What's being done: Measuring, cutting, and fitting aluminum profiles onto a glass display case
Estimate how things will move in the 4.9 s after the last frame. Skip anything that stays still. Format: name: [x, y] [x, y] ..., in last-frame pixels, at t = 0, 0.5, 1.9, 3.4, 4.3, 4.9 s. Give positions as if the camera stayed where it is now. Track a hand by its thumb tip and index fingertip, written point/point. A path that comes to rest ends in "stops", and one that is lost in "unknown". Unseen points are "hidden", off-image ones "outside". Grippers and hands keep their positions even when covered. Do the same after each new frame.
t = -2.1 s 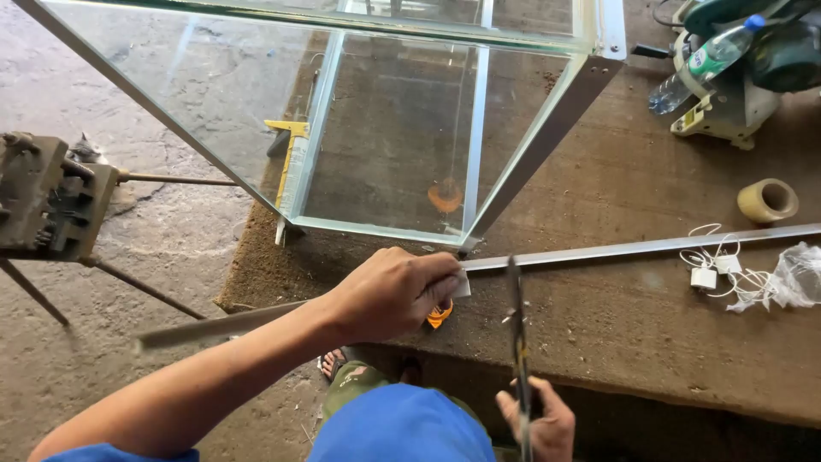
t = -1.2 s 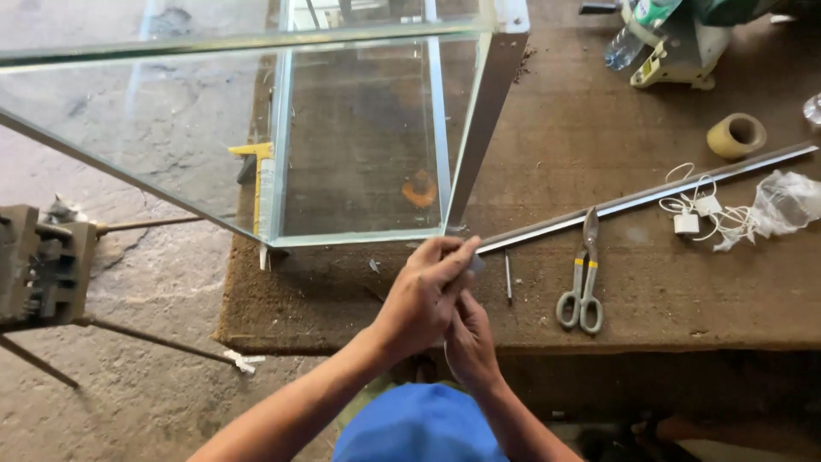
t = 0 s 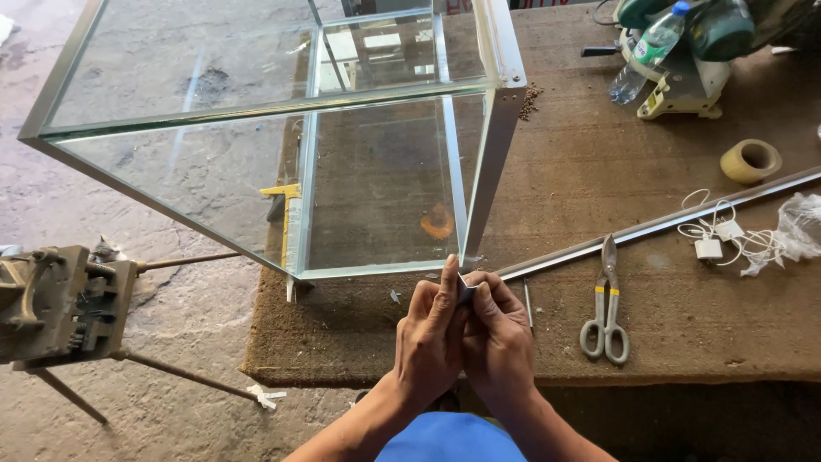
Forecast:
short aluminum angle profile: [464, 289] [469, 283] [479, 302] [256, 109] [287, 106] [418, 298]
left hand: [462, 312]/[446, 266] [464, 299]/[457, 252] [484, 323]/[490, 273] [406, 100]/[396, 90] [454, 91]/[442, 77] [408, 317]/[396, 325]
right hand: [480, 286]/[465, 287] [488, 283]/[479, 273] [493, 297]/[497, 270] [518, 117]/[538, 71] [510, 144]/[550, 77] [591, 338]/[626, 335]

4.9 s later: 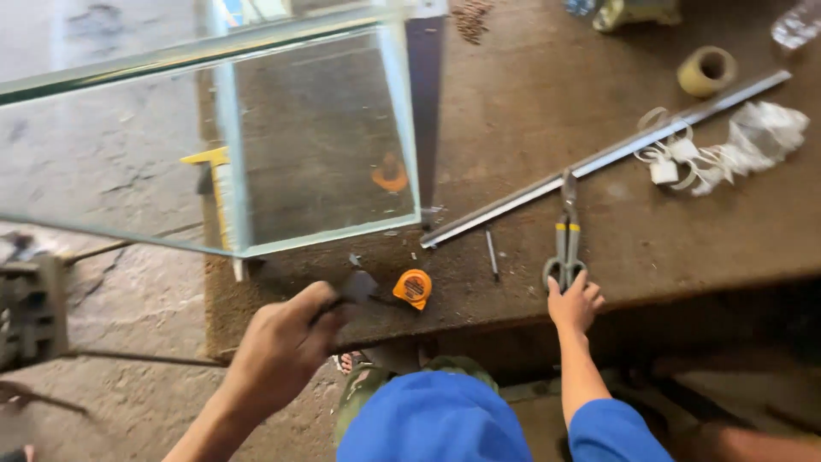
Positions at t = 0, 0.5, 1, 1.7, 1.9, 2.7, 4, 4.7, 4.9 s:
short aluminum angle profile: [357, 289] [165, 399] [160, 386] [129, 416] [133, 412] [121, 434] [360, 304] outside outside
tin snips with yellow bands: [567, 232] [553, 252] [491, 338] [470, 315] [472, 313] [459, 333] [484, 309] [580, 235] [580, 235]
left hand: [346, 313]/[335, 323] [378, 286]/[364, 309] [400, 281]/[374, 295] [369, 287]/[355, 296] [373, 285]/[358, 301] [368, 295]/[348, 311] [370, 308]/[340, 341] [326, 233]/[306, 196] [345, 116]/[367, 79]
right hand: [551, 279]/[584, 271] [548, 291]/[537, 277] [481, 364]/[474, 378] [477, 338]/[456, 325] [474, 340]/[458, 324] [478, 355]/[451, 344] [487, 344]/[469, 349] [552, 269]/[582, 263] [543, 249]/[563, 236]

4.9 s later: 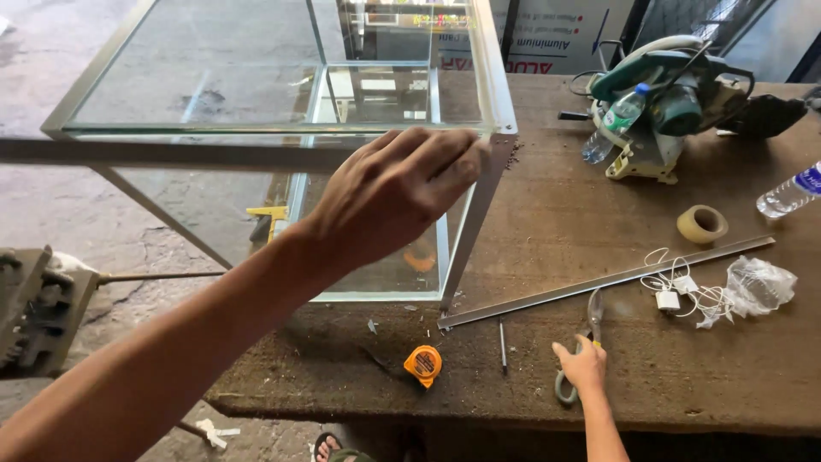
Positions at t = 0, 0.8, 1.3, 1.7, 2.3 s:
short aluminum angle profile: [224, 157] [291, 128] [285, 128] [326, 125] [333, 127]
tin snips with yellow bands: [591, 335] [590, 362] stops
left hand: [453, 169]/[479, 147] [501, 141]/[495, 132] [482, 157]/[491, 108] [335, 140]/[330, 121] [335, 140]/[330, 118]
right hand: [556, 344]/[575, 337] [530, 205]/[542, 173] [500, 133]/[503, 116] [500, 137]/[514, 107] [508, 150]/[520, 142]

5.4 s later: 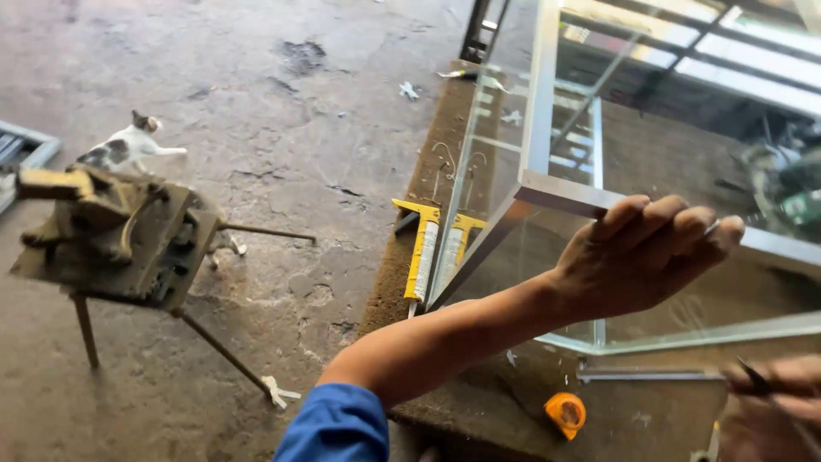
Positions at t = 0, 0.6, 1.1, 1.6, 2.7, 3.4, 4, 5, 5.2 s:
short aluminum angle profile: [757, 241] [745, 234] [733, 231] [730, 227] [779, 253] [760, 247] [749, 245] [564, 456] [545, 448]
gray pen with black tip: [759, 381] [596, 294] [589, 300] [588, 307] [751, 368] [642, 442] [650, 434] stops
left hand: [710, 235]/[729, 224] [552, 218]/[568, 203] [556, 220]/[549, 203] [555, 217]/[547, 201] [717, 251]/[733, 228] [719, 241]/[735, 237] [700, 259]/[749, 225] [565, 432]/[584, 428] [583, 445]/[600, 452]
right hand: [752, 401]/[745, 376] [658, 219]/[709, 215] [672, 226]/[719, 213] [645, 237]/[717, 250] [702, 348]/[733, 343] [632, 458]/[626, 448] [654, 445]/[667, 438] outside outside/[634, 456]

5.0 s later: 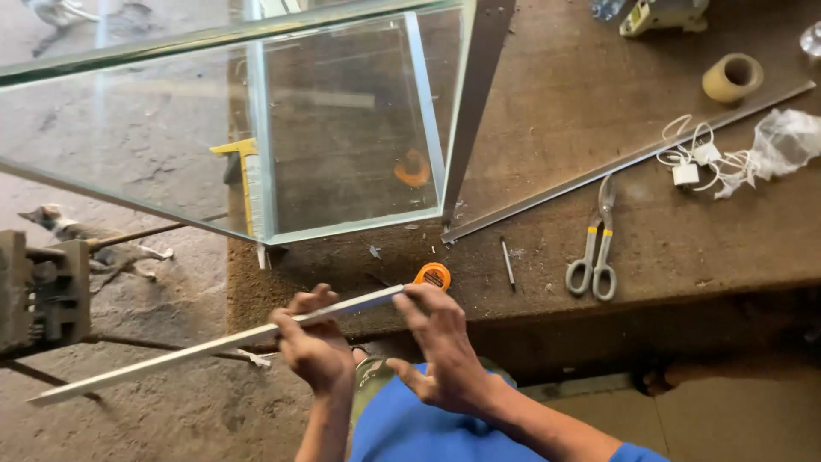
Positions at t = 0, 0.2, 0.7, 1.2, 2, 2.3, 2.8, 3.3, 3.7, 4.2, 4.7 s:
short aluminum angle profile: [224, 343] [278, 333] [423, 266] [435, 249] [215, 336] [166, 361] [144, 379] [136, 397] [137, 401] [145, 404] [146, 401]
tin snips with yellow bands: [599, 235] [599, 235] [599, 235] [602, 230] [552, 282] [472, 307] [449, 308] [448, 310] [459, 300] stops
left hand: [272, 314]/[301, 301] [341, 311]/[358, 311] [409, 296]/[414, 272] [429, 269]/[430, 225] [388, 259]/[372, 226] [374, 260]/[350, 248] [368, 268]/[338, 265] [364, 277]/[336, 282] stops
right hand: [391, 357]/[401, 295] [414, 318]/[395, 300] [494, 261]/[514, 237] [565, 263]/[606, 256] [522, 385]/[526, 316] [486, 344]/[479, 329] [481, 383]/[467, 332] [471, 394]/[465, 332] [492, 341]/[473, 316] [480, 334]/[467, 332] [479, 328]/[464, 333]

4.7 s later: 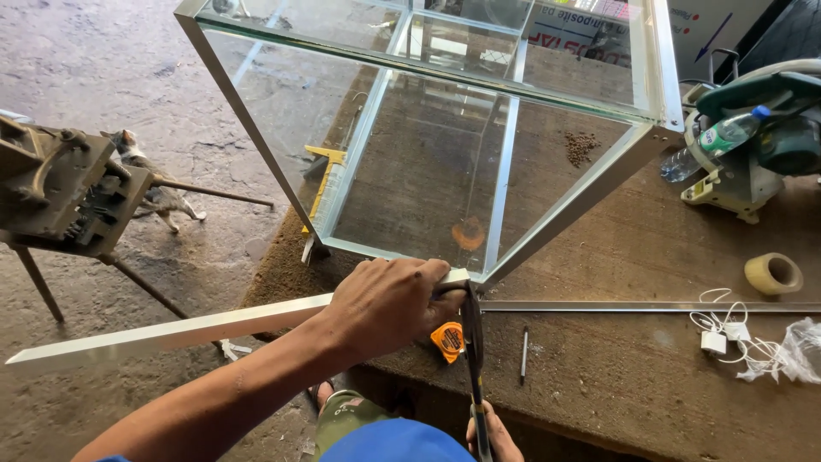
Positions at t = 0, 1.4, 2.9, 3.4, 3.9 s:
short aluminum angle profile: [239, 321] [203, 348] [413, 254] [169, 362] [176, 357]
tin snips with yellow bands: [473, 368] [459, 371] [458, 371] [457, 359] [455, 348]
left hand: [460, 295]/[427, 295] [410, 279]/[403, 286] [420, 262]/[389, 278] [410, 257]/[403, 288] [415, 268]/[395, 299]
right hand: [487, 404]/[467, 405] [482, 416]/[454, 416] [467, 413]/[468, 388] unknown

